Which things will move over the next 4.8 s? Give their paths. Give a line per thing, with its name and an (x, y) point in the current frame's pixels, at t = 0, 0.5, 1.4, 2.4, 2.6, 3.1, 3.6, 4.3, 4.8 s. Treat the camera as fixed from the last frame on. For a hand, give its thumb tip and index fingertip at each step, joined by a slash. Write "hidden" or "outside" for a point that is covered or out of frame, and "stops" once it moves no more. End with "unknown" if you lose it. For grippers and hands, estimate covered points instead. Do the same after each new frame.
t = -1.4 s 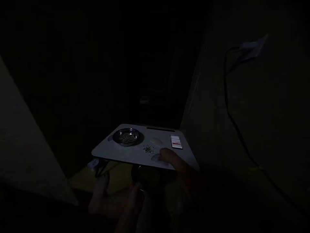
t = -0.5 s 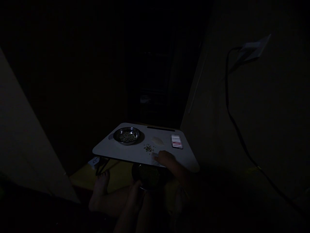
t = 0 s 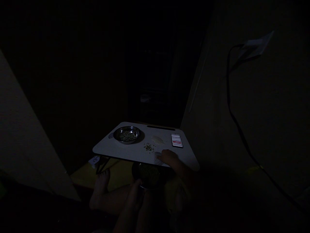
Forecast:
left hand: (133, 172)/(138, 169) (115, 172)/(115, 170) (109, 177)/(109, 173) unknown

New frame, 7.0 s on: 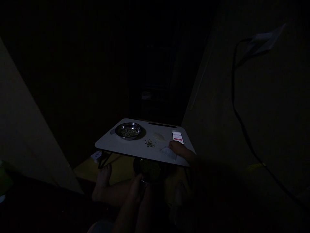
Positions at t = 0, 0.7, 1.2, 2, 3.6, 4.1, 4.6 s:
small translucent plastic scraper: (167, 150) (161, 150) (159, 148) (160, 144) (158, 144) stops
right hand: (170, 147)/(170, 148) (164, 152)/(163, 147) (162, 149)/(160, 146) (164, 143)/(164, 145) (162, 144)/(163, 146) stops

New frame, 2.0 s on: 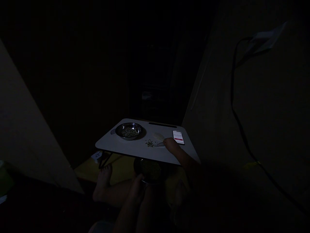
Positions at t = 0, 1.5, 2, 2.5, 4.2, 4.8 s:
left hand: (145, 176)/(145, 176) (144, 176)/(143, 175) (113, 171)/(108, 168) (145, 177)/(144, 175) (125, 167)/(129, 164) (141, 170)/(145, 168)
right hand: (164, 143)/(164, 145) (163, 144)/(163, 146) (163, 144)/(163, 146) (161, 143)/(162, 145) (159, 144)/(160, 146) (158, 145)/(160, 147)

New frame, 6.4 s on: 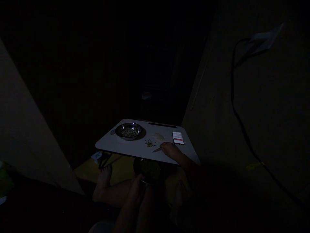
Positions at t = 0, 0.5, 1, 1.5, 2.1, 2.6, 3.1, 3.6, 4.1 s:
small translucent plastic scraper: (157, 150) (154, 151) (155, 150) (158, 147) (162, 146) stops
left hand: (145, 176)/(145, 175) (145, 176)/(146, 177) (144, 177)/(143, 175) (113, 170)/(111, 168) (119, 170)/(116, 168) (123, 171)/(121, 168) (114, 165)/(116, 164) (114, 166)/(114, 162) (121, 170)/(123, 168)

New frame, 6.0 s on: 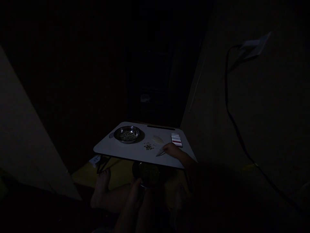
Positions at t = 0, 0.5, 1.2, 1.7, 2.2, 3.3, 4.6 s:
small translucent plastic scraper: (161, 152) (161, 145) (160, 147) (160, 146) (160, 146) (161, 148) (160, 145)
left hand: (107, 175)/(108, 171) (108, 175)/(110, 172) (114, 172)/(114, 167) (112, 173)/(113, 171) unknown
right hand: (166, 151)/(162, 151) (166, 145)/(164, 145) (164, 148)/(164, 149) (164, 146)/(164, 147) (165, 147)/(164, 147) (167, 147)/(165, 147) (165, 146)/(163, 145)

